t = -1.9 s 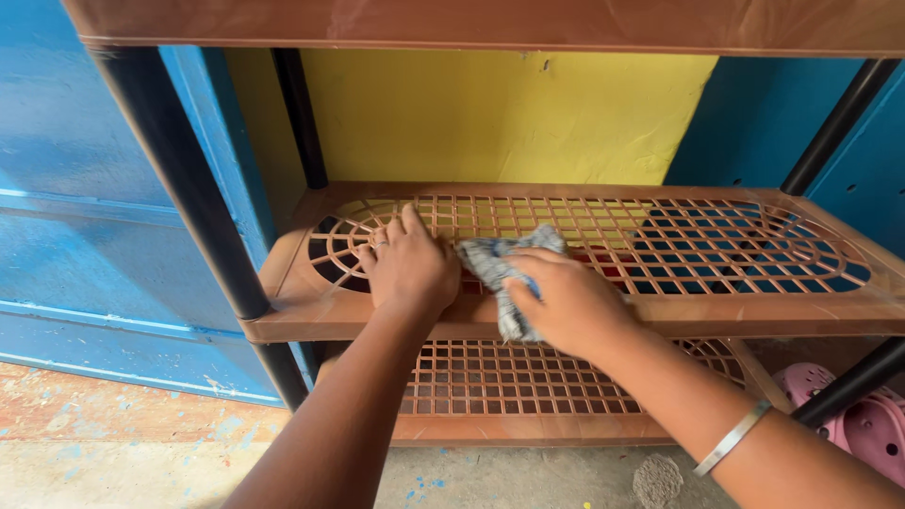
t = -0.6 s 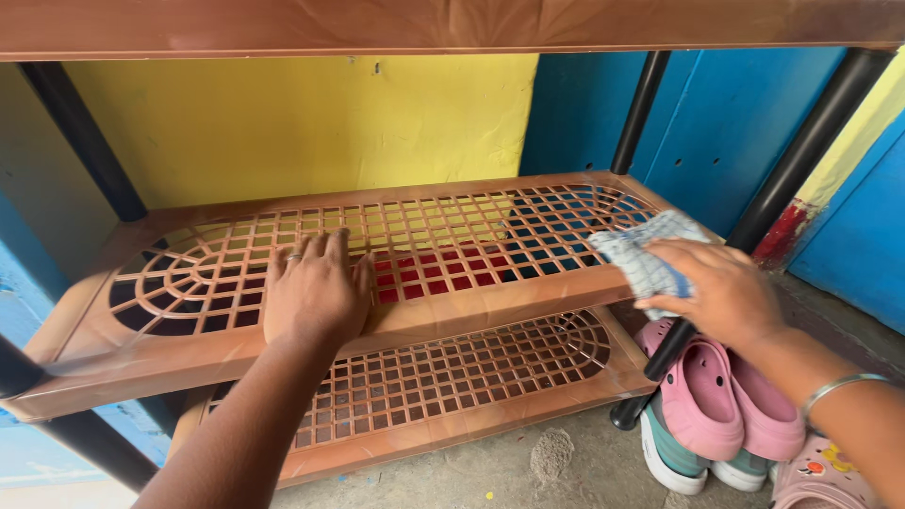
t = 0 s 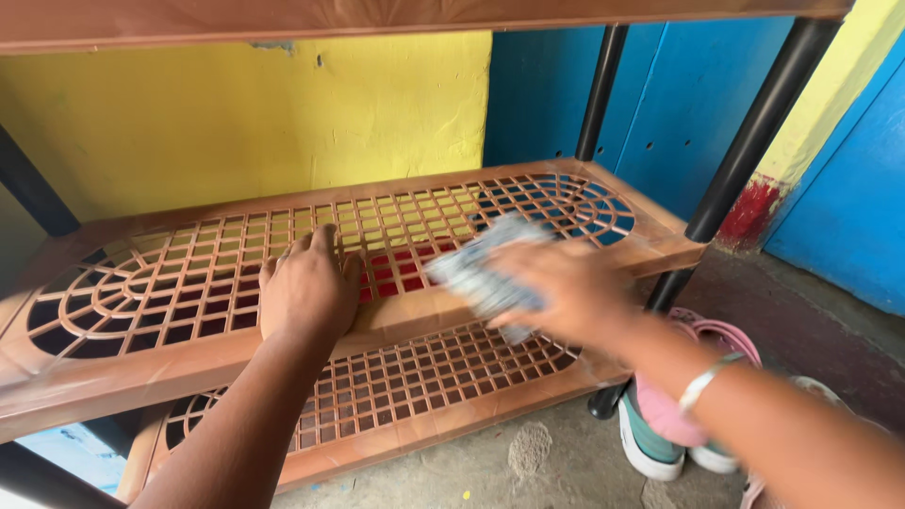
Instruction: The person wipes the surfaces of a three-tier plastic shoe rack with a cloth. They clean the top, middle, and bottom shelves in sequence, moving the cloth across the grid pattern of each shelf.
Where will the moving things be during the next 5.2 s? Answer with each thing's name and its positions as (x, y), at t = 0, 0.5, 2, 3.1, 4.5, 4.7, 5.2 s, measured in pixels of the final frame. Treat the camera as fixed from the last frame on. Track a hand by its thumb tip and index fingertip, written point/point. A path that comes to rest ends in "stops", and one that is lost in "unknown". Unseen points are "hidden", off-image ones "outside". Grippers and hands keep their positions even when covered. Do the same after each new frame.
blue-grey checked cloth: (495, 269) (429, 263) (360, 214) (405, 186) (609, 222) (485, 256) (506, 265)
left hand: (357, 252)/(326, 230) (356, 227)/(320, 223) (364, 240)/(314, 213) (345, 234)/(292, 195) (314, 222)/(275, 192) (326, 229)/(306, 189) (184, 260)/(163, 220)
right hand: (507, 329)/(502, 268) (432, 289)/(432, 254) (363, 234)/(363, 212) (416, 193)/(412, 186) (597, 229)/(591, 210) (498, 272)/(501, 242) (497, 321)/(500, 256)

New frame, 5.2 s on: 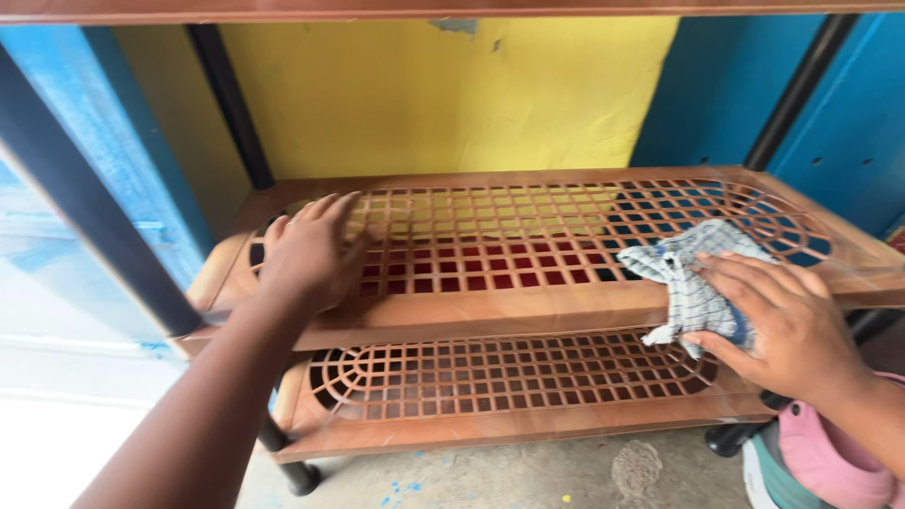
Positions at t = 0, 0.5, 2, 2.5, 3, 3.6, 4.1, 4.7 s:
blue-grey checked cloth: (699, 279) (406, 294) (382, 256) (566, 216) (378, 248) (360, 247) (364, 222) (551, 182)
left hand: (374, 230)/(354, 191) (314, 213)/(312, 208) (246, 200)/(245, 196) (272, 209)/(261, 204) (269, 211)/(257, 207) (271, 213)/(255, 208) (283, 213)/(240, 200) (305, 214)/(246, 200)
right hand: (678, 336)/(693, 268) (406, 358)/(391, 274) (336, 289)/(339, 243) (520, 201)/(541, 175) (374, 268)/(369, 238) (326, 280)/(327, 236) (322, 235)/(335, 212) (528, 179)/(547, 162)

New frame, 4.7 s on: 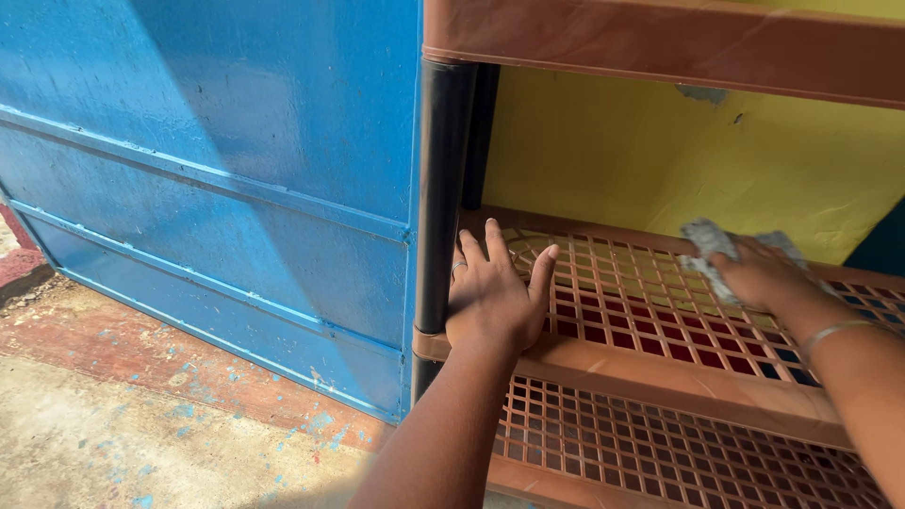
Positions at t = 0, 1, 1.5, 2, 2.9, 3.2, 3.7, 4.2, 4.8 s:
blue-grey checked cloth: (738, 260) (782, 284) (581, 298) (774, 318) (846, 394) outside outside outside outside
left hand: (555, 249)/(484, 220) (551, 254)/(479, 216) (549, 256)/(481, 215) (586, 279)/(526, 229) (850, 294)/(751, 256) outside/(807, 278) (857, 296)/(756, 270) (885, 325)/(762, 286) (878, 321)/(762, 285)
right hand: (715, 252)/(734, 239) (761, 282)/(772, 273) (549, 316)/(543, 290) (740, 322)/(748, 298) (825, 446)/(828, 381) outside outside (884, 408)/(868, 370) outside

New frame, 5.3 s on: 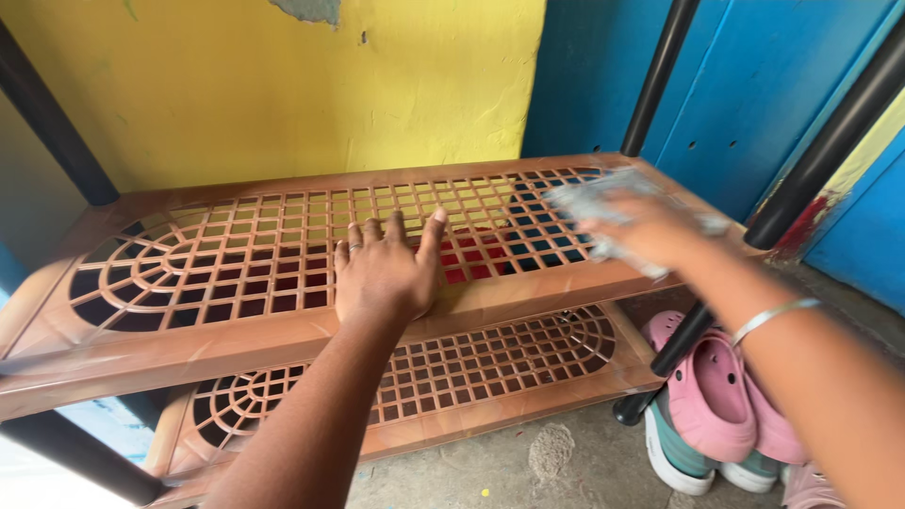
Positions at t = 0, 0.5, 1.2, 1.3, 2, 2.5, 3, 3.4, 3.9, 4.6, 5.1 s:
blue-grey checked cloth: (622, 215) (480, 246) (507, 214) (518, 213) (478, 211) (470, 197) (637, 192) (441, 179) (645, 180) (497, 180) (582, 203)
left hand: (440, 215)/(390, 208) (423, 208)/(379, 203) (402, 246)/(385, 216) (403, 242)/(385, 211) (401, 239)/(363, 204) (398, 238)/(364, 206) (398, 237)/(365, 208) (396, 240)/(362, 209) (395, 237)/(361, 206) (396, 233)/(364, 204) (391, 229)/(365, 207)
right hand: (579, 228)/(582, 206) (449, 269)/(438, 249) (492, 242)/(487, 217) (513, 243)/(502, 221) (477, 241)/(474, 214) (472, 219)/(463, 204) (617, 185)/(628, 175) (427, 195)/(434, 182) (638, 175)/(653, 171) (491, 187)/(499, 190) (557, 199)/(564, 195)

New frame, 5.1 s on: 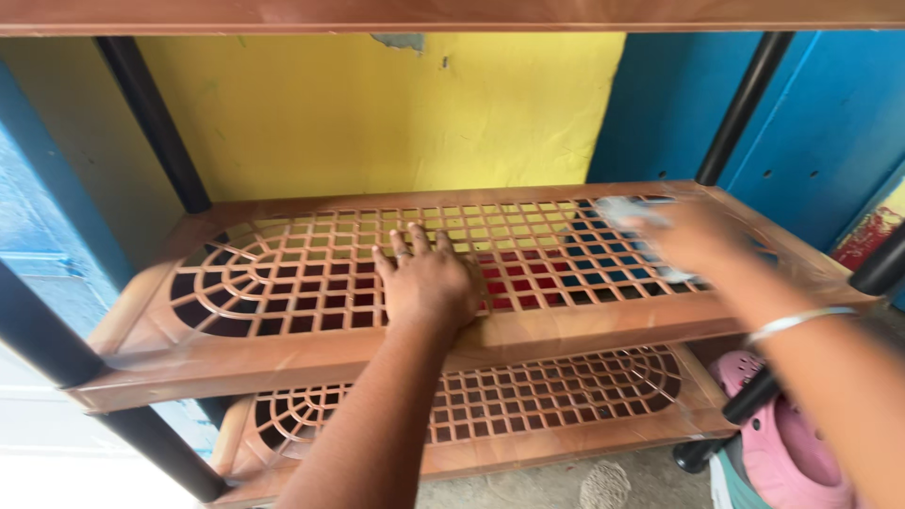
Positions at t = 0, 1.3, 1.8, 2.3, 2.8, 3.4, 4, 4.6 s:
blue-grey checked cloth: (658, 230) (748, 258) (536, 307) (673, 293) (725, 286) (295, 326) (288, 281) (283, 298)
left hand: (466, 251)/(438, 227) (470, 244)/(463, 246) (474, 243)/(466, 239) (502, 269)/(488, 257) (325, 287)/(316, 256) (200, 237)/(247, 230) (153, 227)/(192, 223) (139, 213)/(174, 216)
right hand: (632, 225)/(636, 221) (742, 275)/(760, 259) (539, 351)/(537, 305) (656, 346)/(677, 291) (712, 330)/(738, 269) (263, 373)/(281, 308) (237, 300)/(267, 259) (241, 346)/(238, 292)

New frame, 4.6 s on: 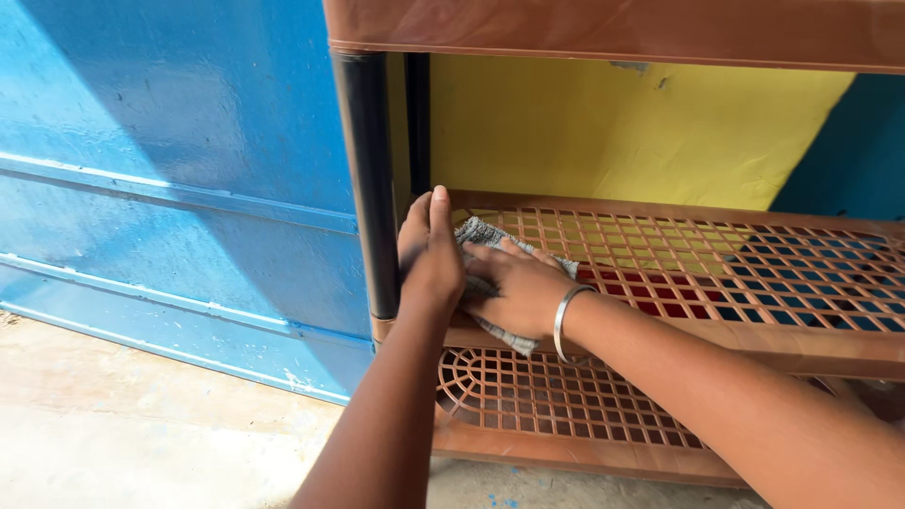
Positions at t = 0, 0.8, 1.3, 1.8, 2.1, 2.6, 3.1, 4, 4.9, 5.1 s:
blue-grey checked cloth: (502, 276) (533, 272) (518, 223) (558, 235) (562, 201) (668, 290) (617, 215) (657, 217) (726, 228) (792, 273)
left hand: (441, 189)/(434, 194) (506, 219)/(471, 216) (504, 225)/(471, 235) (512, 246)/(482, 226) (507, 248)/(484, 237) (591, 261)/(558, 236) (602, 283)/(562, 232) (630, 275)/(603, 237) (799, 268)/(707, 241) (803, 275)/(709, 244)
right hand: (469, 311)/(459, 265) (513, 297)/(495, 256) (495, 238)/(506, 213) (536, 245)/(546, 218) (535, 207)/(553, 188) (645, 311)/(632, 272) (603, 221)/(603, 198) (629, 223)/(641, 201) (701, 230)/(708, 207) (784, 288)/(780, 257)

